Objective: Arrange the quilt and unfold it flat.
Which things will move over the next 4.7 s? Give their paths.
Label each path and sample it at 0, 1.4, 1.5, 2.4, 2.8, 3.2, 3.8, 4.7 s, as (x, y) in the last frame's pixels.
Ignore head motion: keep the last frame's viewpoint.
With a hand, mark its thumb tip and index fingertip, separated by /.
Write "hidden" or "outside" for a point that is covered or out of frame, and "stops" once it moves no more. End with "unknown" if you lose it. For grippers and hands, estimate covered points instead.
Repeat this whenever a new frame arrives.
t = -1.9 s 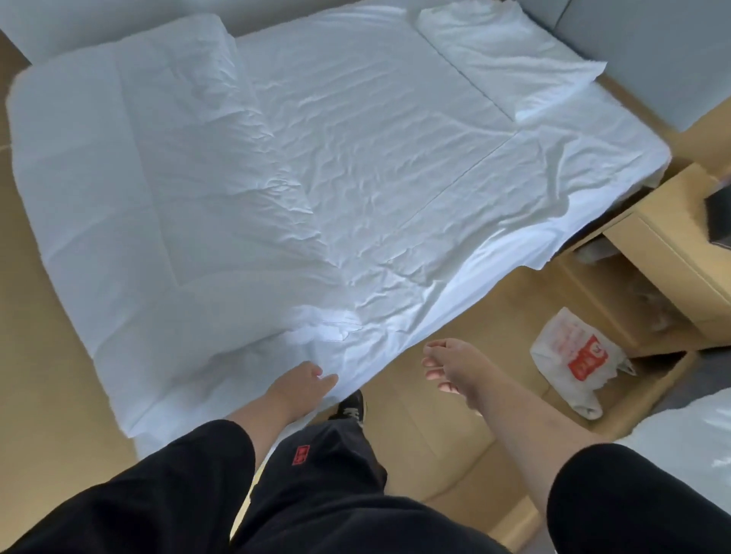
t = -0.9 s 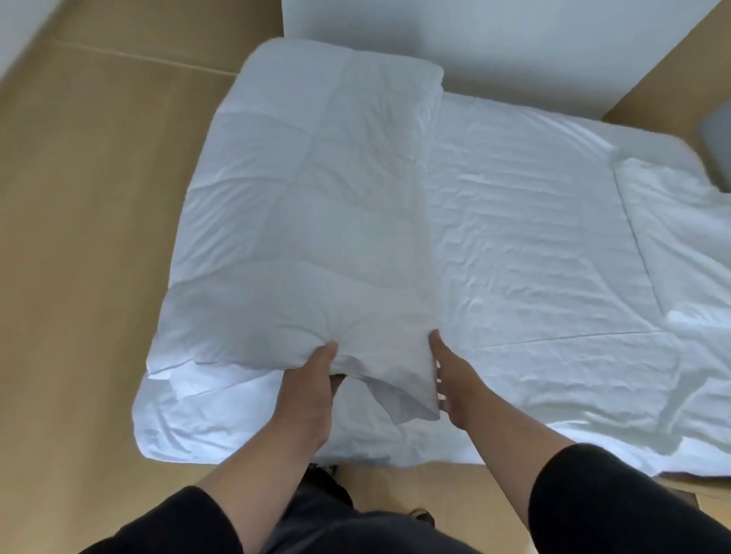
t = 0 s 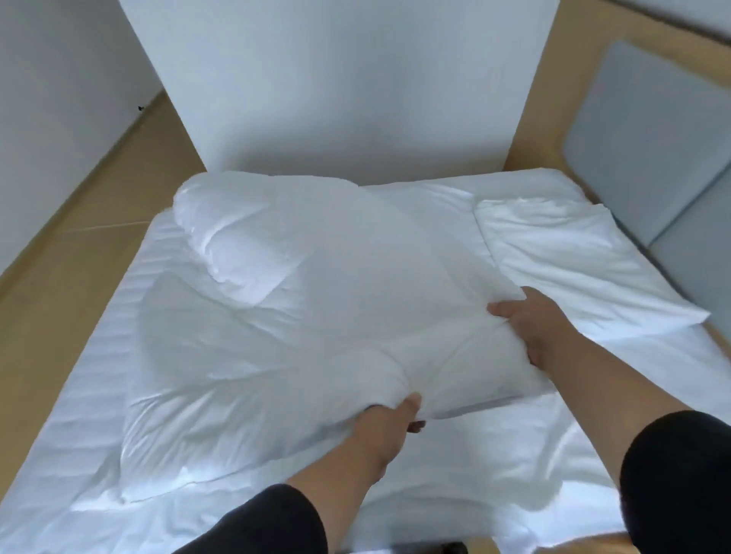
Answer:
white padded quilt: (314, 326) (225, 350) (225, 350) (274, 333) (320, 337) (336, 326) (230, 352) (287, 298)
left hand: (418, 397)/(421, 412) outside (51, 547)/(65, 547) (146, 474)/(143, 483) (168, 375)/(208, 397) (133, 310)/(141, 297) outside outside
right hand: (485, 313)/(493, 302) (178, 468)/(188, 459) (143, 471)/(152, 464) (118, 438)/(137, 415) (181, 431)/(168, 443) (224, 432)/(218, 435) (31, 534)/(19, 535) outside

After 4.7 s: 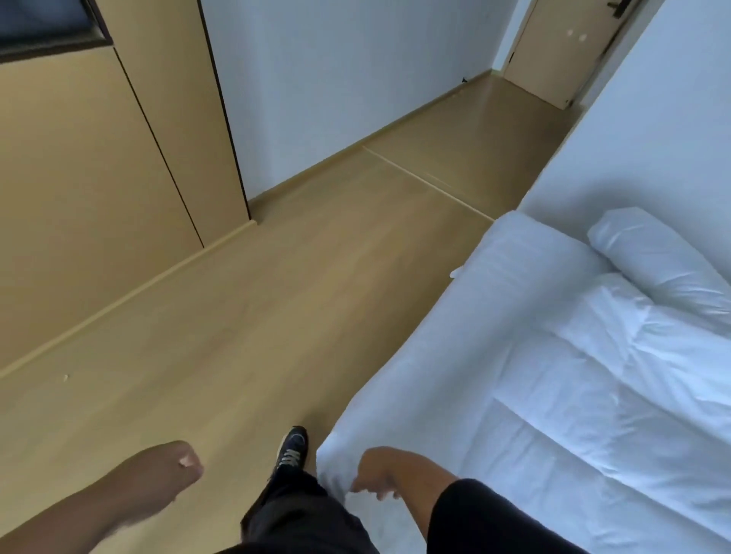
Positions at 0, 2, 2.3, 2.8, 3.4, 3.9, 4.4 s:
white padded quilt: (605, 411) (605, 411) (605, 411) (605, 411) (706, 352) (693, 295) (688, 231)

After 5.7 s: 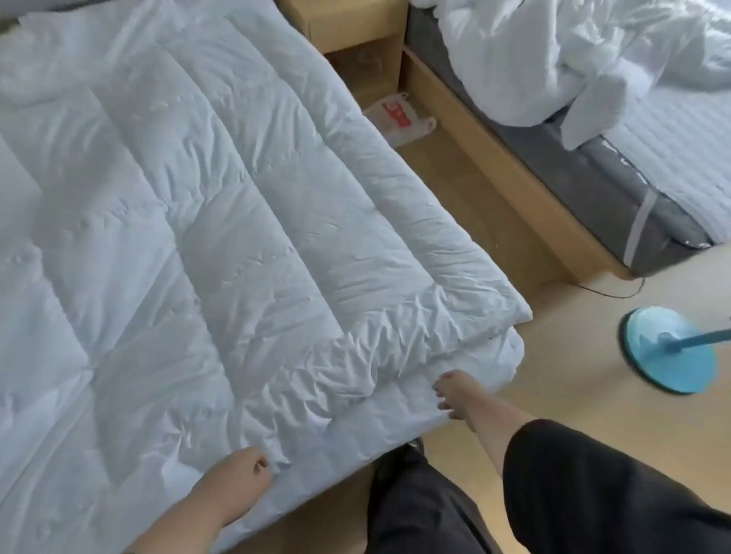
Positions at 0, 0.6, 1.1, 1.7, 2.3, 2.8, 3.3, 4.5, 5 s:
white padded quilt: (194, 263) (310, 290) (322, 249) (135, 208) stops
left hand: (266, 468)/(264, 472) (334, 416)/(317, 378) (459, 428)/(465, 419) (222, 523)/(220, 540) outside unknown
right hand: (436, 391)/(438, 385) (434, 298)/(439, 301) (595, 286)/(599, 277) (421, 369)/(421, 360) outside outside outside outside outside

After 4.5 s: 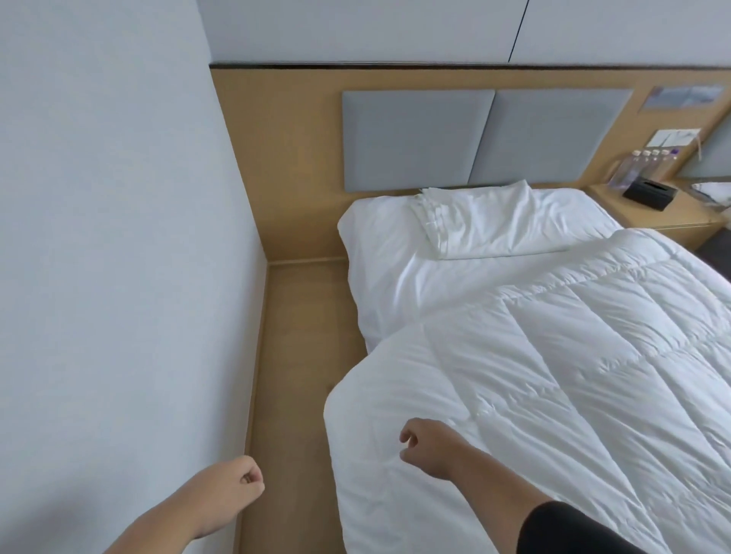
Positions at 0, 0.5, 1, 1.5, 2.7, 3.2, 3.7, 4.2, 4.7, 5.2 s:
white padded quilt: (560, 394) (560, 394) (560, 394) (564, 351) (527, 320) (585, 407) (645, 532) (638, 530) (638, 530) (705, 433)
left hand: (257, 489)/(256, 498) (285, 313)/(283, 319) (332, 299)/(329, 302) (392, 286)/(401, 289) (362, 269)/(365, 277) (493, 273)/(489, 277) (493, 515)/(509, 528) (473, 396)/(485, 402) (529, 389)/(536, 380) (580, 403)/(557, 372)
right hand: (405, 454)/(402, 443) (394, 351)/(396, 348) (410, 341)/(405, 323) (436, 282)/(433, 281) (397, 253)/(411, 261) (443, 300)/(451, 299) outside (512, 503)/(526, 513) (650, 441)/(641, 446) outside

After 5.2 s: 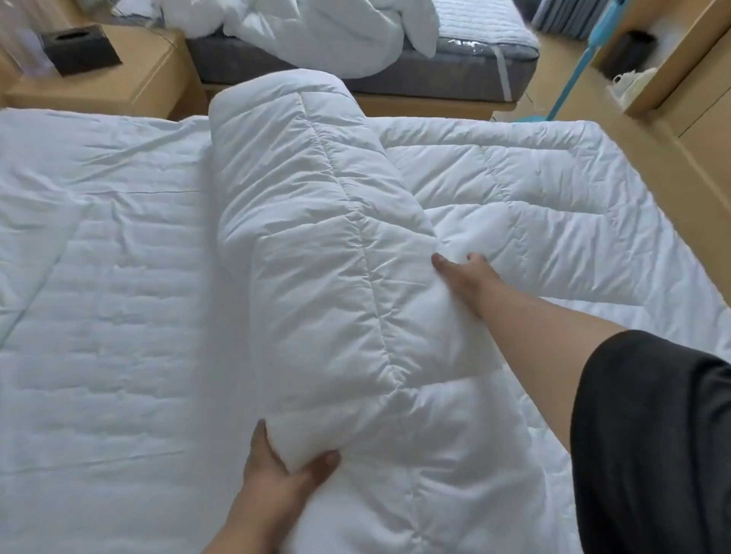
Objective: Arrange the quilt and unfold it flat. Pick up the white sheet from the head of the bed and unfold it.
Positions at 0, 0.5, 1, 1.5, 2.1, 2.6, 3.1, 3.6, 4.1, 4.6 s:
white padded quilt: (417, 291) (519, 288) (535, 353) (549, 523) outside (438, 305) stops
left hand: (338, 461)/(269, 414) (434, 492)/(379, 442) unknown
right hand: (433, 254)/(466, 259) (644, 351)/(658, 369) (589, 468)/(627, 442) outside unknown

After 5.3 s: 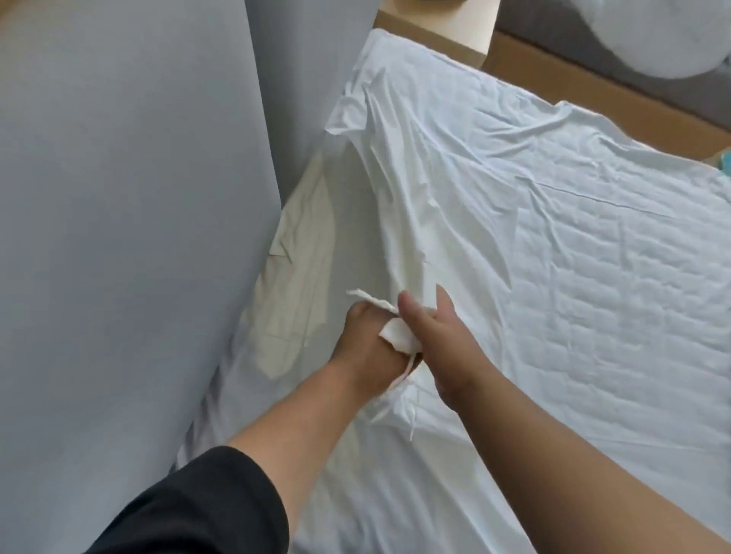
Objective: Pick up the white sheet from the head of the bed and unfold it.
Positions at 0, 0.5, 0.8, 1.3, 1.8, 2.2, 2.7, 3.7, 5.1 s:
white sheet with tie strings: (388, 263) (413, 262) (456, 325) (472, 378) (431, 366) (422, 344) (472, 380) outside (572, 353)
left hand: (408, 344)/(407, 327) (556, 435)/(544, 425) outside (340, 553)/(286, 514) outside (678, 514)/(671, 525) (527, 462)/(524, 453) unknown
right hand: (399, 294)/(409, 273) (571, 381)/(558, 375) outside outside outside (725, 545)/outside outside unknown

